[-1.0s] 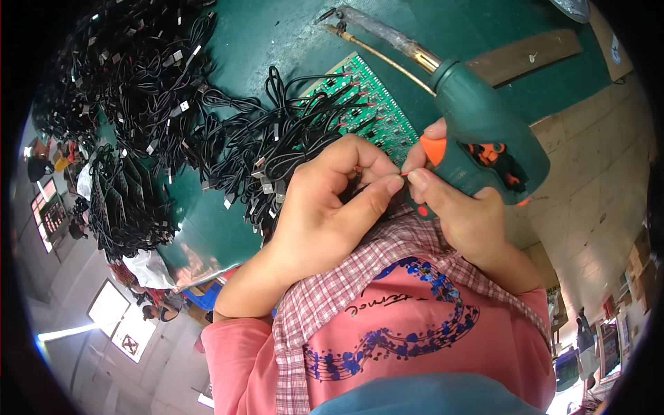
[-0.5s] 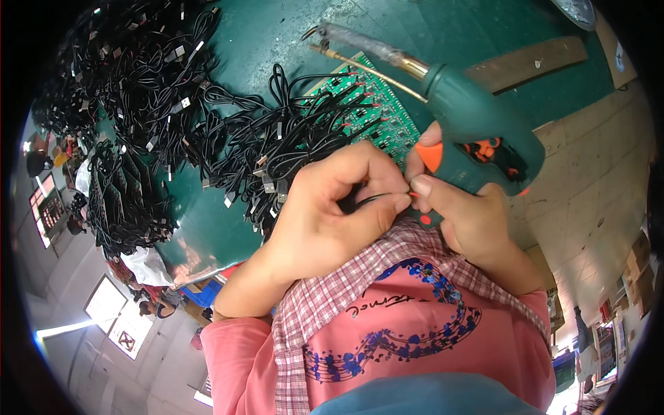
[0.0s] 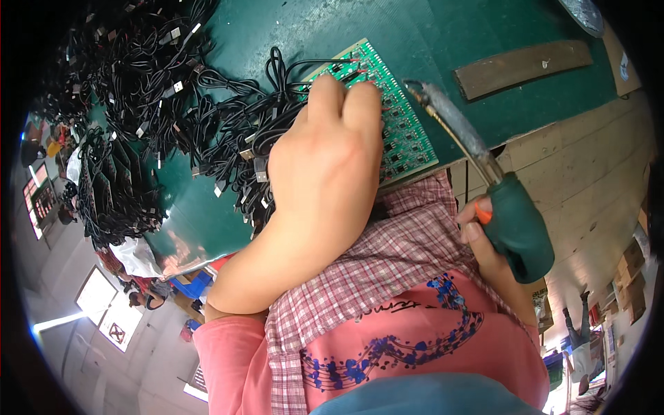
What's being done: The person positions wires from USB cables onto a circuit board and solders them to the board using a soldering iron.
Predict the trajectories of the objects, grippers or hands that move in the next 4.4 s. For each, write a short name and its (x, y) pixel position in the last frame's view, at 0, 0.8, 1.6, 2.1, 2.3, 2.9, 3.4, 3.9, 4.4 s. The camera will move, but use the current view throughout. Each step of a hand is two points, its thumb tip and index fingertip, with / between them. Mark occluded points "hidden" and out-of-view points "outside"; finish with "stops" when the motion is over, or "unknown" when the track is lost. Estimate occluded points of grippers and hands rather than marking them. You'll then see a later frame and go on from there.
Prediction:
green soldering gun: (509, 201) (493, 214) (491, 211) (507, 211) (503, 206) (484, 204) (498, 205) (491, 201) (484, 194)
left hand: (367, 120)/(363, 106) (378, 113)/(368, 109) (377, 112)/(367, 105) (375, 113)/(368, 100) (373, 113)/(367, 100) (375, 110)/(363, 98) (376, 109)/(363, 96) (370, 108)/(359, 101) (368, 105)/(357, 97)
right hand: (465, 227)/(464, 210) (469, 233)/(466, 227) (471, 230)/(467, 223) (472, 231)/(470, 227) (470, 233)/(469, 222) (453, 234)/(453, 220) (461, 239)/(460, 219) (452, 233)/(454, 218) (446, 226)/(450, 213)

